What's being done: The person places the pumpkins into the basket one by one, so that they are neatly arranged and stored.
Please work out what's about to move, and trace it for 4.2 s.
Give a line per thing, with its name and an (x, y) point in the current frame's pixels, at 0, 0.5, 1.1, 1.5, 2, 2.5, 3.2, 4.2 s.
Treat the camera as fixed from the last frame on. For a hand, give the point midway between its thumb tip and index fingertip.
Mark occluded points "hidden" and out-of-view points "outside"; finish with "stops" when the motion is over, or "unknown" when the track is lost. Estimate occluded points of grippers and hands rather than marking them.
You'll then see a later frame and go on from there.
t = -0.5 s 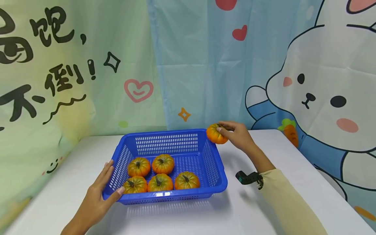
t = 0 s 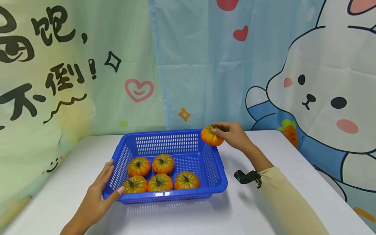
small orange pumpkin: (212, 136) (203, 139) (198, 148) (192, 150) (184, 156) (182, 163) stops
right hand: (219, 127) (209, 130) (200, 139) (195, 141) (186, 149) (185, 155) (187, 158) (191, 148)

